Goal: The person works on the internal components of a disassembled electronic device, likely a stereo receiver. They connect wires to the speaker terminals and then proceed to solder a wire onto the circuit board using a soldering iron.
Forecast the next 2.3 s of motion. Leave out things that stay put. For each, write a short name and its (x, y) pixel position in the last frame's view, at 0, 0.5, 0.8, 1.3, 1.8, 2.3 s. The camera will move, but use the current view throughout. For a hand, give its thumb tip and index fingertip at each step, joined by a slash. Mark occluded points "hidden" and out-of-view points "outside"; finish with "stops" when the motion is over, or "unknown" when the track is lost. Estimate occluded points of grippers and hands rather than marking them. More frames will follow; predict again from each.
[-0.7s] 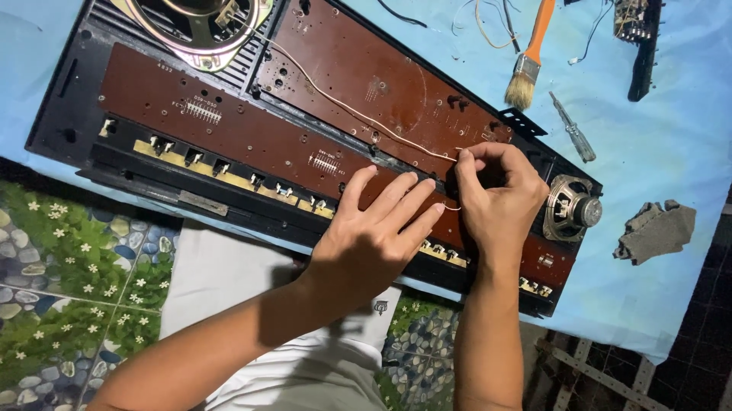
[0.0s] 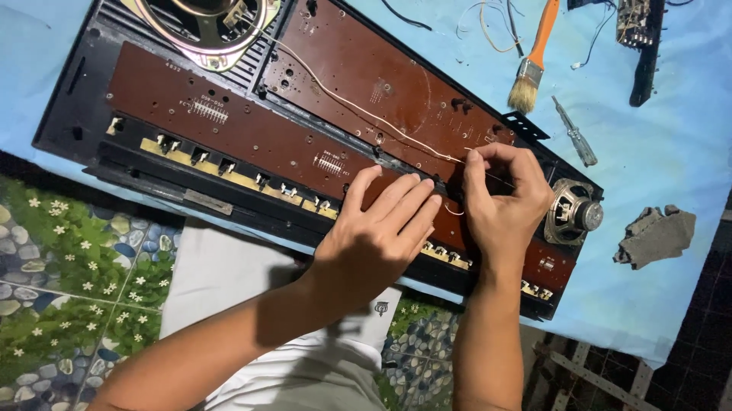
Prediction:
short white wire: (455, 212) (462, 220) (462, 221) (473, 221) (452, 250) (442, 276)
left hand: (422, 222)/(434, 194) (457, 162)/(467, 138) (465, 164)/(473, 150) (445, 152)/(458, 140) (458, 300)/(462, 250) (436, 277)/(439, 273)
right hand: (476, 155)/(480, 153) (477, 163)/(484, 159) (477, 162)/(484, 158) (500, 166)/(509, 162) (461, 250)/(467, 249) (443, 287)/(453, 277)

